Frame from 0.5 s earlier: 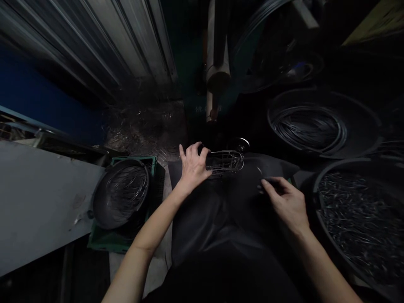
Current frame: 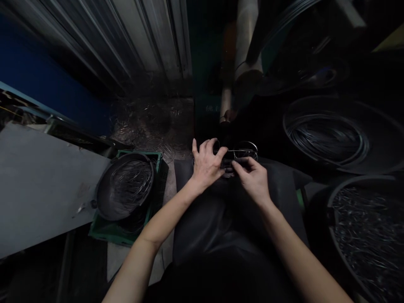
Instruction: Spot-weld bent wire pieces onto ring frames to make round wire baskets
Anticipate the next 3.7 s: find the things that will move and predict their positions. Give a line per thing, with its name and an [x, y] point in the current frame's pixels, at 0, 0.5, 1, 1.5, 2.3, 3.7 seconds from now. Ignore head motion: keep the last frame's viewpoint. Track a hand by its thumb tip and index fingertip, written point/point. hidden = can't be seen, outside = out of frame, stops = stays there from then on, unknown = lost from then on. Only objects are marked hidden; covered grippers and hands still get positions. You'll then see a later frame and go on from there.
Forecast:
round wire basket with crossbars: [230, 158] [232, 141] [234, 131] [233, 126] [231, 127] [192, 201]
small bent wire piece: [234, 157] [231, 140] hidden hidden hidden hidden
left hand: [227, 166]/[226, 150] [222, 150]/[221, 135] [224, 138]/[221, 127] [223, 135]/[221, 124] [225, 134]/[221, 121] [149, 212]/[151, 196]
right hand: [232, 162]/[234, 163] [230, 149]/[231, 148] [232, 139]/[232, 137] [231, 135]/[231, 134] [253, 151]/[257, 143] [213, 188]/[215, 184]

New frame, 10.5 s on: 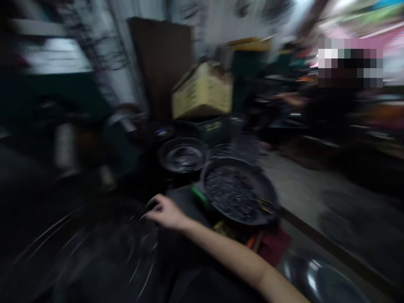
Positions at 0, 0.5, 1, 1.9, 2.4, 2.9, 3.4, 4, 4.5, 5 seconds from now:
round wire basket with crossbars: [85, 257] [66, 268] [45, 227] [50, 210] [43, 211] [59, 208] [55, 201] [59, 204] [62, 210] [55, 221]
right hand: [145, 219]/[148, 209] [118, 217]/[130, 205] [108, 202]/[120, 194] [112, 193]/[124, 185] [109, 193]/[121, 185] [112, 195]/[123, 189] [108, 181]/[118, 173] [108, 177]/[116, 169] [117, 193]/[121, 187] [105, 195]/[112, 192]

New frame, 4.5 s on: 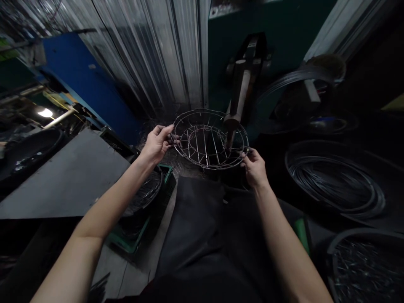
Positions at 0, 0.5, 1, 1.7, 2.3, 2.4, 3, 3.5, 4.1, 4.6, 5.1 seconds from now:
round wire basket with crossbars: [210, 139] [202, 143] [202, 143] [206, 139] [154, 179] [147, 187] [182, 205] [198, 214] [199, 209] [191, 206] [194, 209]
left hand: [176, 127]/[167, 131] [167, 135]/[161, 139] [168, 136]/[163, 140] [172, 122]/[165, 124] [156, 148]/[144, 140] [158, 170]/[146, 160] [176, 205]/[181, 206] [200, 211]/[201, 212] [192, 215]/[190, 220] [188, 226]/[186, 228] [180, 221]/[187, 219]
right hand: [240, 154]/[242, 151] [231, 148]/[234, 149] [232, 146]/[235, 150] [263, 168]/[269, 163] [249, 205]/[249, 202] [206, 194]/[207, 191] [182, 192]/[195, 202] [199, 201]/[205, 211] [216, 195]/[220, 199] [207, 215]/[207, 214] [209, 209]/[208, 210]

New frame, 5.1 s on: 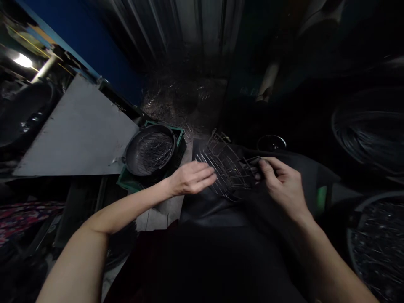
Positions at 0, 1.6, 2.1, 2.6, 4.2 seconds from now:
open wire basket frame with bent loops: hidden hidden [150, 67] [228, 132] [251, 169]

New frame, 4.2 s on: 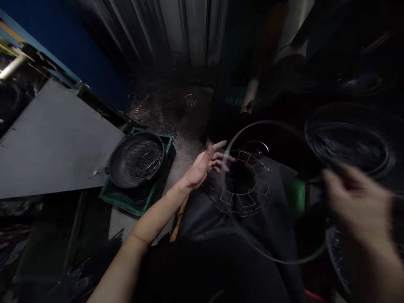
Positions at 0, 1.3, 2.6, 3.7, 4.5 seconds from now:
left hand: [214, 145]/[226, 142] [205, 161]/[208, 156] [204, 164]/[208, 158] [207, 162]/[209, 157] [207, 152]/[210, 152]

